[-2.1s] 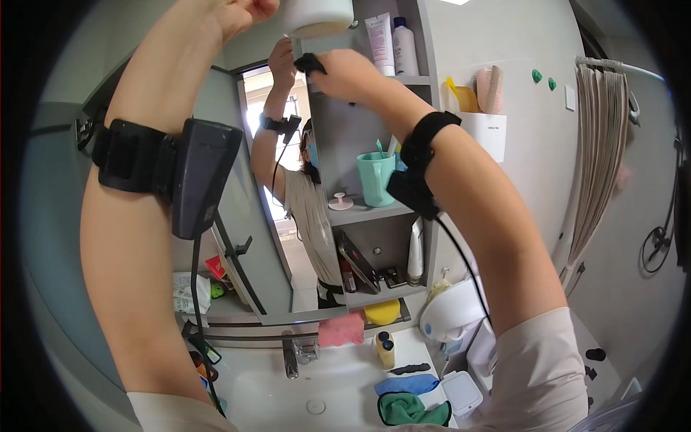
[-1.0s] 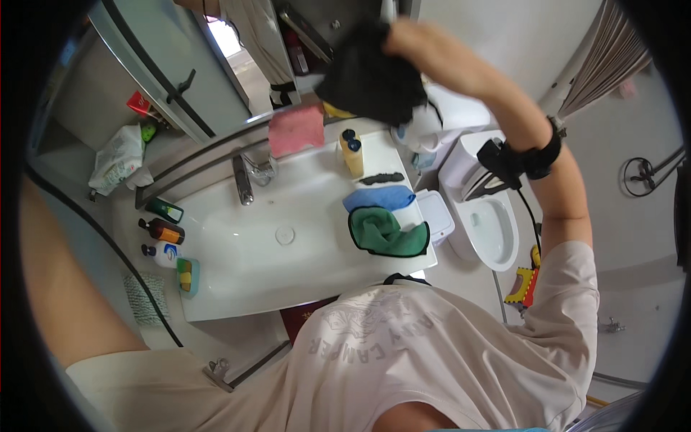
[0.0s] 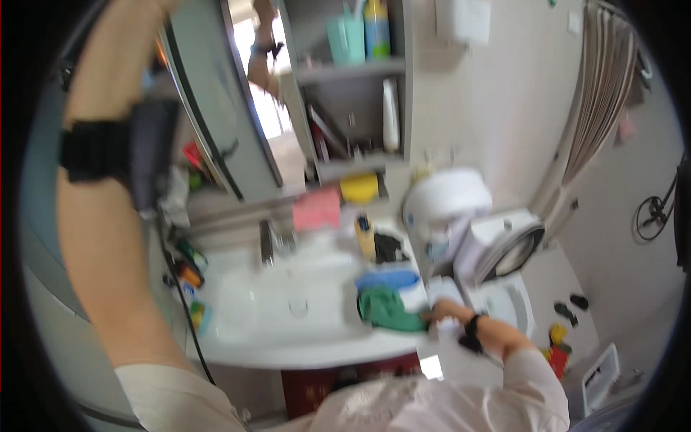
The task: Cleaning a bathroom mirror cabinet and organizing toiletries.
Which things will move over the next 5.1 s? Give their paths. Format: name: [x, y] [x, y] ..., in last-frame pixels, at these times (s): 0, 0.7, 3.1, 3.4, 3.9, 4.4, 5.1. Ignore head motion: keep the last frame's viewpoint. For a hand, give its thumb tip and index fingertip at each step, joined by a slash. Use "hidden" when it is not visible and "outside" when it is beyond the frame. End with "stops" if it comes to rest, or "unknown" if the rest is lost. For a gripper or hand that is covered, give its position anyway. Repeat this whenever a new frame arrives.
white mug with toothbrushes: hidden outside [216, 22] outside outside outside outside
green and black cloth: [391, 309] [429, 80] [382, 328] [397, 281] outside outside outside
right hand: [419, 319]/[435, 322] outside [388, 329]/[387, 303] [396, 277]/[395, 276] outside outside outside

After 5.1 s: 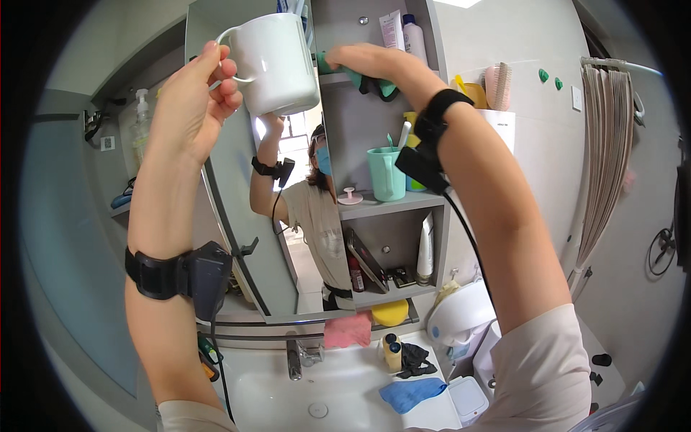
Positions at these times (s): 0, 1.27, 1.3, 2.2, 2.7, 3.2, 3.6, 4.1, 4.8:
white mug with toothbrushes: [275, 65] [356, 43] stops
green and black cloth: [367, 80] [464, 93] [466, 93] [497, 111] [497, 93] [411, 88] [401, 82] [459, 93] [500, 116]
white and pink tube: [392, 30] [392, 30] [392, 30] [380, 11] [374, 1] hidden hidden hidden [391, 11]
white bottle with dark blue cap: [413, 39] [413, 39] [413, 39] [404, 32] [401, 15] [406, 19] [412, 23] [420, 30] [420, 21]
left hand: [217, 42]/[227, 52] [351, 12]/[347, 28] [348, 15]/[343, 30] [405, 47]/[388, 16] [402, 27]/outside outside [365, 3]/outside [410, 4]/outside [419, 36]/[390, 4]
right hand: [332, 63]/[329, 65] [479, 97]/[465, 85] [481, 97]/[467, 84] [510, 117]/[501, 102] [507, 101]/[497, 83] [369, 66]/[370, 63] [362, 61]/[374, 61] [419, 72]/[425, 70] [493, 111]/[497, 111]

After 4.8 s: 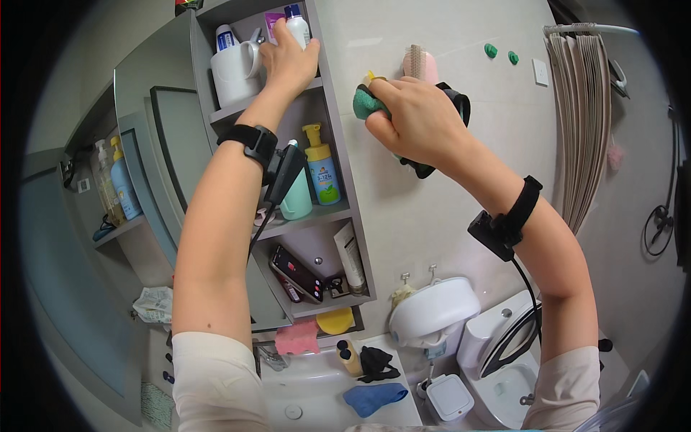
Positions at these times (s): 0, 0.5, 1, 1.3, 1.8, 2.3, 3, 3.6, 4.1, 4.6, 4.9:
green and black cloth: [389, 113] [372, 120] [377, 116] [317, 58] [282, 73] [337, 104] [356, 202] [304, 223] [307, 231] [356, 250] [378, 271]
white and pink tube: [274, 26] [275, 37] [278, 35] [260, 57] stops
white bottle with dark blue cap: [298, 29] [297, 46] stops
mint green toothbrush cup: [296, 197] [296, 197] [296, 197] [296, 197] [296, 197] [296, 197] [295, 187] [213, 212] [221, 203] [293, 177] [290, 171]
left hand: [315, 41]/[281, 17] [310, 54]/[286, 28] [306, 61]/[272, 36] [251, 83]/[253, 57] [201, 138]/[198, 119] [287, 199]/[270, 199] [289, 181]/[294, 183] [187, 218]/[198, 215] [197, 206]/[208, 203] [289, 171]/[291, 179] [310, 170]/[310, 174]
right hand: [375, 110]/[386, 107] [361, 124]/[372, 118] [363, 109]/[375, 105] [312, 85]/[296, 64] [295, 104]/[272, 103] [348, 116]/[322, 103] [365, 218]/[341, 206] [280, 200]/[280, 183] [285, 211]/[305, 205] [358, 231]/[337, 214] [389, 263]/[364, 247]

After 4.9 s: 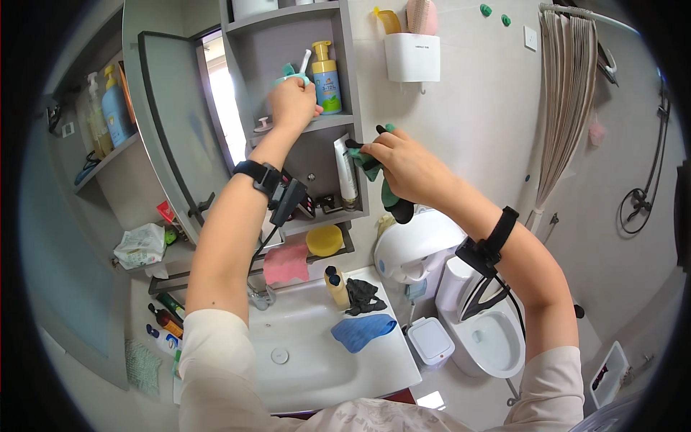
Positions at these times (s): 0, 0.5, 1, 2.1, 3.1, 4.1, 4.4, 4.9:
green and black cloth: [380, 173] [401, 173] [397, 172] [325, 128] [394, 140] [408, 165] [412, 169] [415, 178]
mint green toothbrush cup: [293, 86] [281, 100] [281, 100] [180, 129] [257, 94] [291, 97] [284, 97] [288, 108]
blue bottle with yellow pump: [326, 83] [327, 80] [327, 79] [221, 123] [310, 88] [335, 80] [329, 86] [330, 84]
left hand: [314, 84]/[313, 90] [335, 86]/[325, 97] [339, 88]/[327, 100] [236, 136]/[224, 135] [318, 107]/[296, 107] [347, 87]/[322, 102] [316, 83]/[309, 91] [346, 67]/[326, 83]
right hand: [391, 164]/[367, 149] [413, 166]/[391, 149] [408, 158]/[386, 139] [312, 109]/[321, 108] [368, 110]/[388, 107] [387, 136]/[408, 132] [391, 140]/[410, 138] unknown

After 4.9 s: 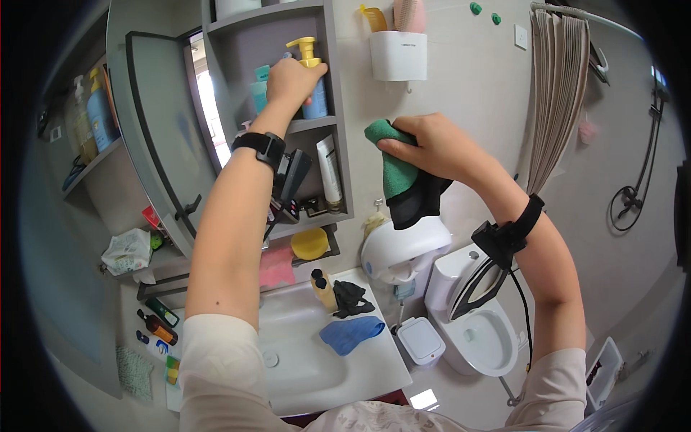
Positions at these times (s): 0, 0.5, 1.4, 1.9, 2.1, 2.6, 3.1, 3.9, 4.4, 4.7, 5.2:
green and black cloth: [398, 181] [402, 194] [341, 312] [353, 308] [361, 300] [340, 305] [343, 310] [350, 305] [369, 279] [337, 300] [357, 304]
blue bottle with yellow pump: [312, 84] [295, 151] [314, 306] [333, 303] [309, 288] [314, 280] [326, 285] [322, 292] [313, 294] [317, 302] [318, 305]
left hand: [329, 66]/[308, 83] [308, 162]/[281, 131] [307, 319]/[321, 280] [342, 320]/[326, 283] [328, 301]/[303, 271] [330, 288]/[297, 259] [332, 299]/[314, 259] [337, 308]/[311, 264] [328, 311]/[305, 274] [325, 312]/[307, 282] [328, 322]/[306, 288]

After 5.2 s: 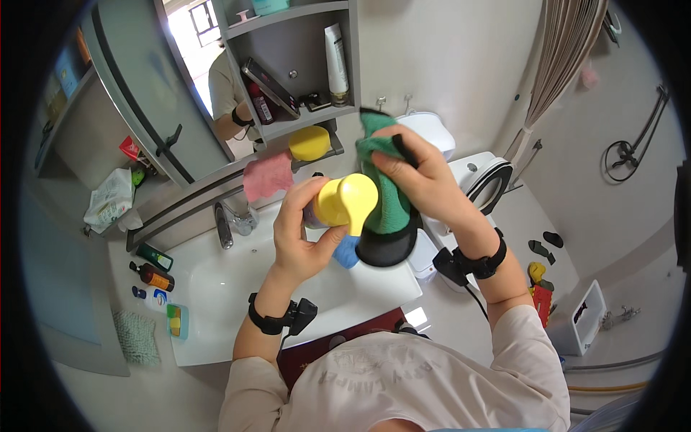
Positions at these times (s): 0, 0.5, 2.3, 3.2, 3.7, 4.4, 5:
green and black cloth: [387, 194] [378, 207] [441, 184] [418, 203] [422, 208] [424, 205] [374, 124]
mint green toothbrush cup: [271, 5] [271, 5] [271, 5] [271, 5] [271, 5] outside outside
blue bottle with yellow pump: [336, 203] [341, 205] outside outside outside stops
left hand: [348, 223]/[322, 182] [351, 222]/[336, 181] outside outside outside outside [247, 18]/[249, 18]
right hand: [377, 154]/[368, 141] [350, 170]/[341, 157] [439, 184]/[439, 167] [413, 208]/[413, 189] [418, 209]/[418, 190] [419, 206]/[418, 190] [359, 103]/[359, 91]

